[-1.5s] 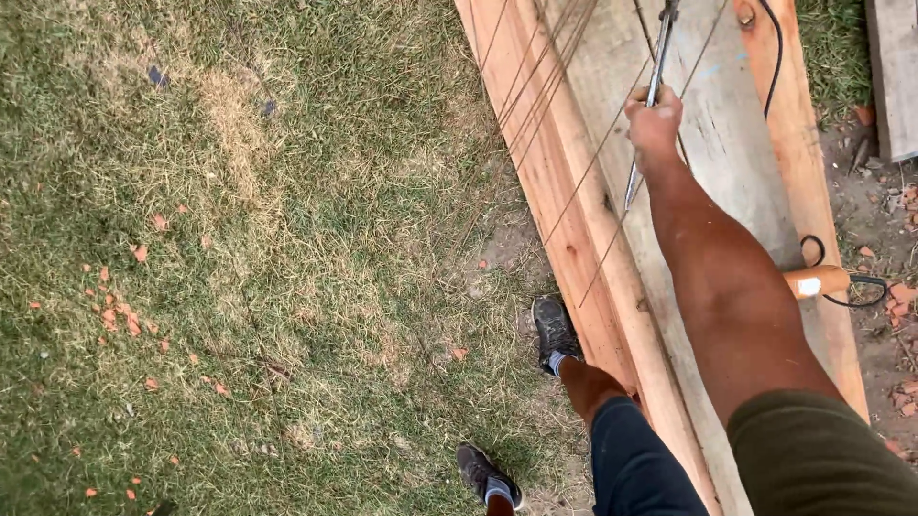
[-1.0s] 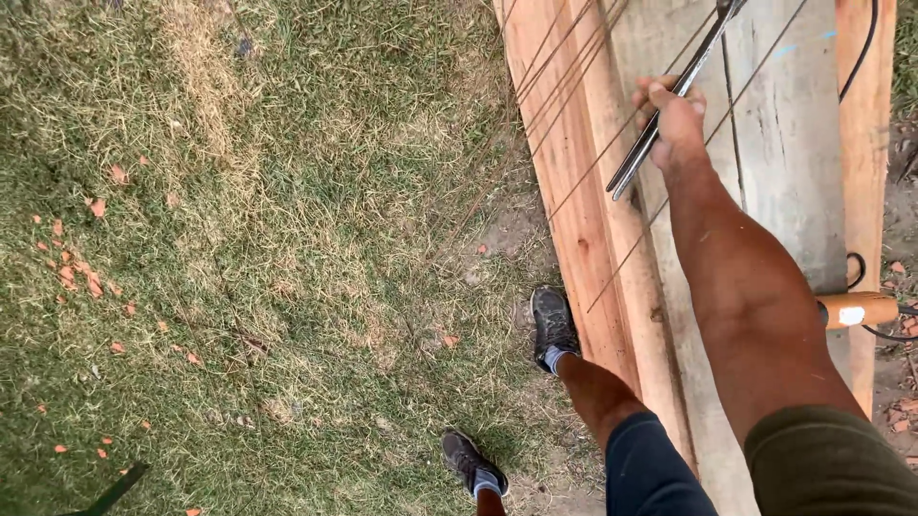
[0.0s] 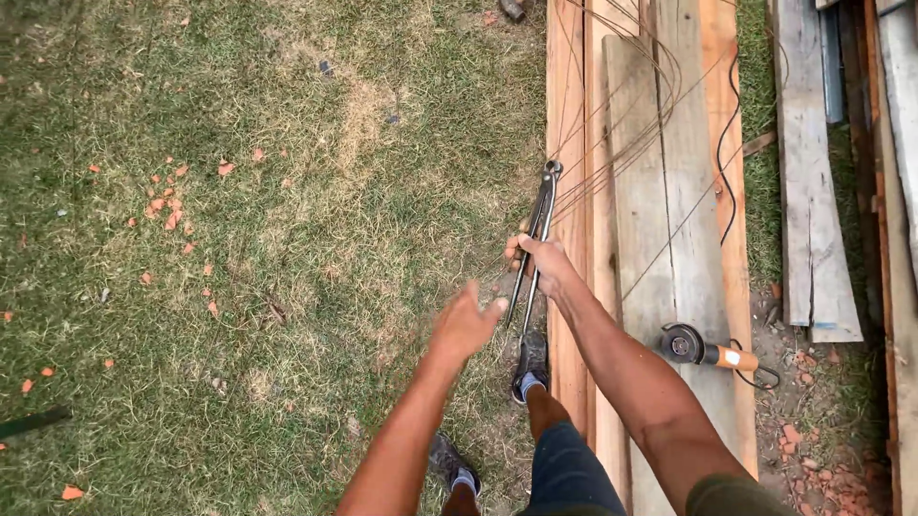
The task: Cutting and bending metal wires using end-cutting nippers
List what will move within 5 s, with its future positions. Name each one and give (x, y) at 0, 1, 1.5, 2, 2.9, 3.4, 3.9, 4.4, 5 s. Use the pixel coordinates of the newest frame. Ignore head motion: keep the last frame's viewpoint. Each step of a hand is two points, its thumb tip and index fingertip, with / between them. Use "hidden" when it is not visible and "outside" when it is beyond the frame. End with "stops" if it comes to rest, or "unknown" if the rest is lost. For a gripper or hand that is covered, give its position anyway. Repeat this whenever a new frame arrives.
long steel end-cutting nippers: (536, 241) (563, 280) (592, 466) outside (560, 317) (589, 274) (597, 272) (565, 286) (516, 297)
lengths of thin rusty wire: (502, 275) (525, 372) (378, 465) (381, 511) (339, 468) (355, 467) (367, 474) outside outside
left hand: (500, 309)/(479, 290) (513, 417)/(516, 407) (370, 502)/(375, 498) outside (316, 501)/(326, 499) (337, 508)/(346, 496) (359, 500)/(364, 488) outside outside
right hand: (518, 234)/(514, 236) (547, 266)/(547, 271) (573, 457)/(575, 444) outside (554, 334)/(547, 299) (589, 288)/(573, 255) (588, 288)/(580, 252) (556, 302)/(555, 263) (508, 317)/(517, 273)

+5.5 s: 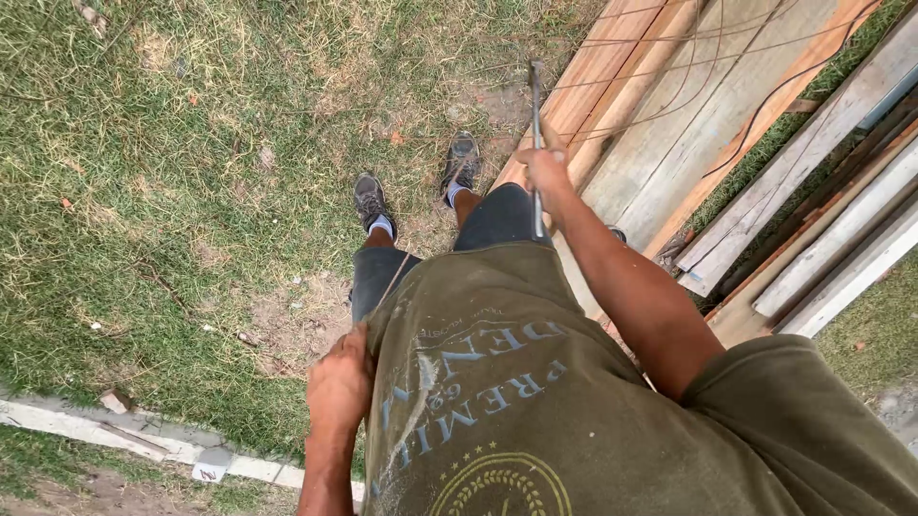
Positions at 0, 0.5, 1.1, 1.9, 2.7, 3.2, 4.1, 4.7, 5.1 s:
long steel end-cutting nippers: (538, 143) (661, 146) (617, 163) (669, 111) (594, 105) (625, 116) (607, 62) (682, 108) (643, 140)
lengths of thin rusty wire: (367, 321) (374, 240) (543, 92) (543, 121) (524, 161) (527, 159) (521, 157) (553, 71) (490, 96)
left hand: (353, 359)/(358, 323) (365, 256)/(367, 254) (548, 109)/(542, 108) (545, 127)/(546, 127) (526, 172)/(534, 165) (520, 166)/(532, 163) (518, 170)/(522, 163) (551, 92)/(546, 100) (480, 124)/(487, 112)
right hand: (516, 157)/(542, 117) (647, 160)/(649, 117) (603, 184)/(612, 142) (659, 127)/(658, 87) (578, 122)/(591, 84) (615, 133)/(619, 94) (594, 81)/(606, 40) (687, 132)/(668, 100) (643, 178)/(630, 131)

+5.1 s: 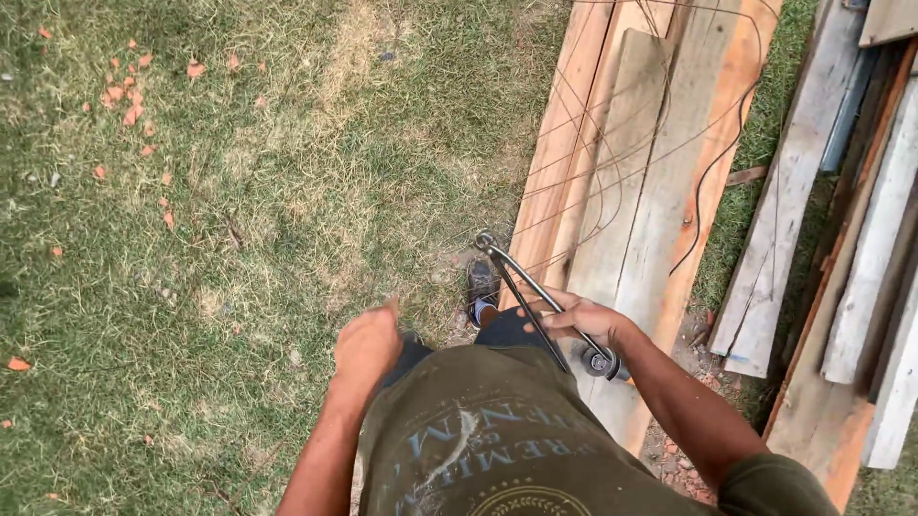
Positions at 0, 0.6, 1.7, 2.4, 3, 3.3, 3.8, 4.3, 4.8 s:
long steel end-cutting nippers: (534, 294) (527, 431) (561, 418) (570, 288) (538, 261) (504, 265) (470, 248) (488, 252) (563, 258)
lengths of thin rusty wire: (393, 305) (323, 401) (287, 376) (316, 403) (387, 378) (431, 304) (415, 265) (440, 257) (423, 257)
left hand: (387, 329)/(397, 314) (319, 413)/(326, 413) (287, 382)/(293, 384) (318, 400)/(316, 412) (361, 417)/(364, 410) (353, 396)/(337, 359) (404, 308)/(411, 248) (440, 292)/(438, 266) (413, 273)/(417, 276)
right hand: (541, 325)/(524, 288) (508, 438)/(514, 432) (537, 414)/(542, 420) (559, 282)/(566, 285) (524, 253)/(521, 255) (486, 259)/(487, 262) (450, 247)/(450, 249) (468, 247)/(473, 248) (545, 254)/(544, 258)

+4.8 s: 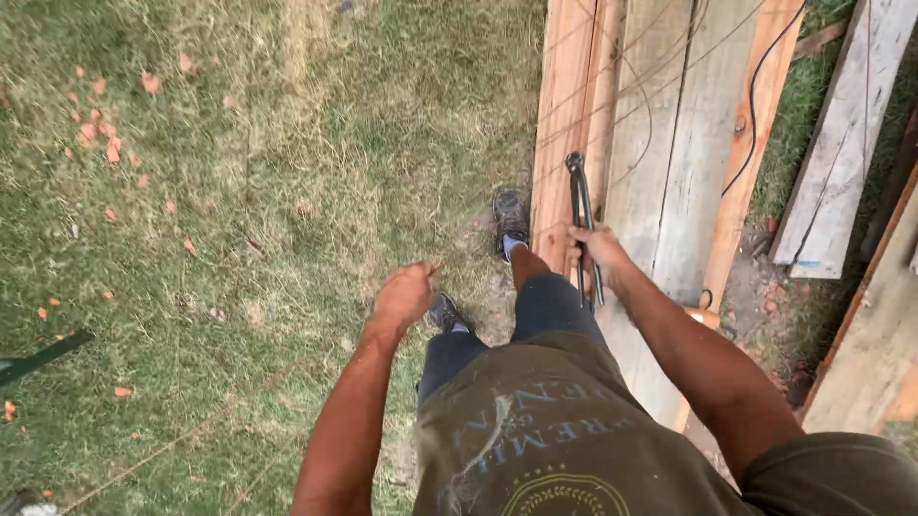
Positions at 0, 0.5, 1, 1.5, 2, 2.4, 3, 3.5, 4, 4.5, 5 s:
long steel end-cutting nippers: (585, 226) (580, 245) (572, 239) (574, 243) (530, 253) (568, 245) (561, 229) (513, 239) (555, 214) (500, 224) (516, 226)
lengths of thin rusty wire: (430, 268) (428, 281) (432, 281) (436, 296) (445, 315) (434, 299) (427, 310) (411, 326) (420, 309) (394, 326) (414, 334)
left hand: (423, 289)/(429, 288) (430, 297)/(430, 300) (424, 290)/(433, 288) (441, 308)/(451, 303) (450, 327)/(458, 321) (437, 309)/(446, 308) (437, 320)/(440, 335) (414, 335)/(420, 327) (420, 321)/(429, 315) (394, 343)/(399, 330) (416, 346)/(417, 335)
right hand: (564, 226)/(565, 228) (573, 254)/(571, 230) (566, 249)/(561, 228) (560, 254)/(561, 217) (514, 262)/(530, 224) (555, 259)/(550, 219) (566, 247)/(545, 204) (507, 256)/(511, 217) (561, 231)/(540, 191) (497, 243)/(493, 200) (513, 239)/(510, 199)

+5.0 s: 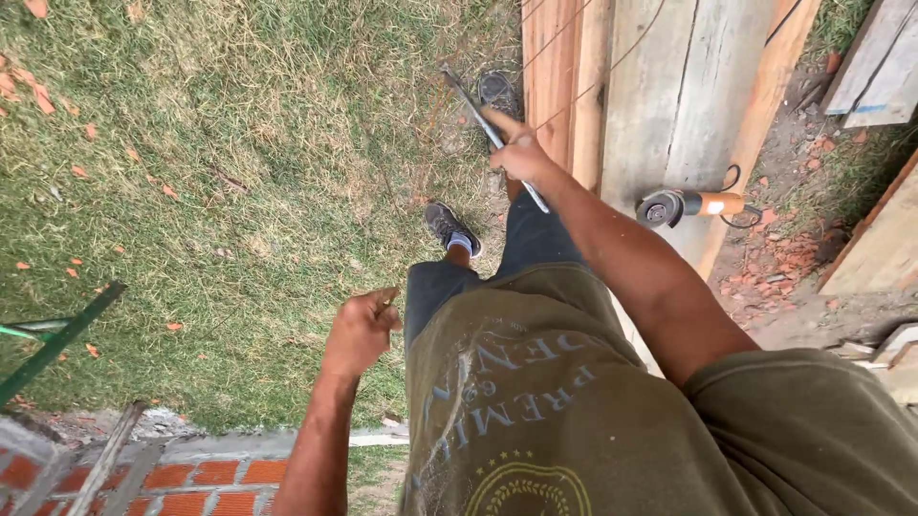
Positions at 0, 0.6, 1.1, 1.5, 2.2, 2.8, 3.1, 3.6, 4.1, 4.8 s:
long steel end-cutting nippers: (495, 139) (543, 126) (665, 123) (681, 70) (676, 57) stops
lengths of thin rusty wire: (390, 295) (422, 253) (388, 238) (430, 267) (422, 298) (390, 381) (370, 397) (422, 402) (368, 455) (420, 486)
left hand: (392, 310)/(394, 294) (428, 275)/(429, 258) (395, 253)/(393, 252) (424, 282)/(426, 275) (426, 309)/(427, 307) (374, 427)/(377, 419) (356, 441)/(363, 423) (361, 430)/(360, 427) (326, 484)/(329, 475) outside
right hand: (492, 159)/(483, 106) (565, 156)/(539, 116) (655, 149)/(651, 135) (645, 153)/(666, 136) (501, 135)/(512, 128) (431, 157)/(421, 179) (408, 234)/(396, 248) (424, 342)/(419, 350) (406, 450)/(404, 465) (430, 456)/(427, 477)

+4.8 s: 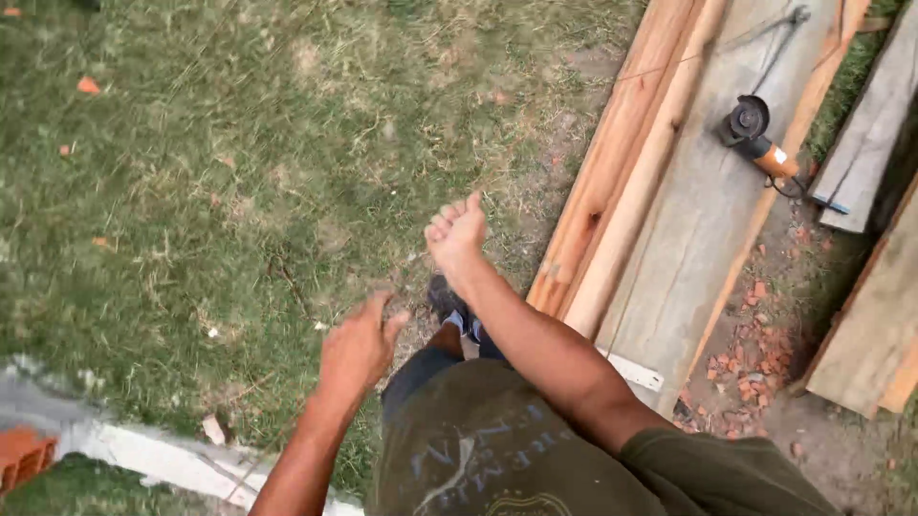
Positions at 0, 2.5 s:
lengths of thin rusty wire: (423, 258) outside
left hand: (410, 320)/(394, 292) outside
right hand: (489, 192)/(472, 213) outside

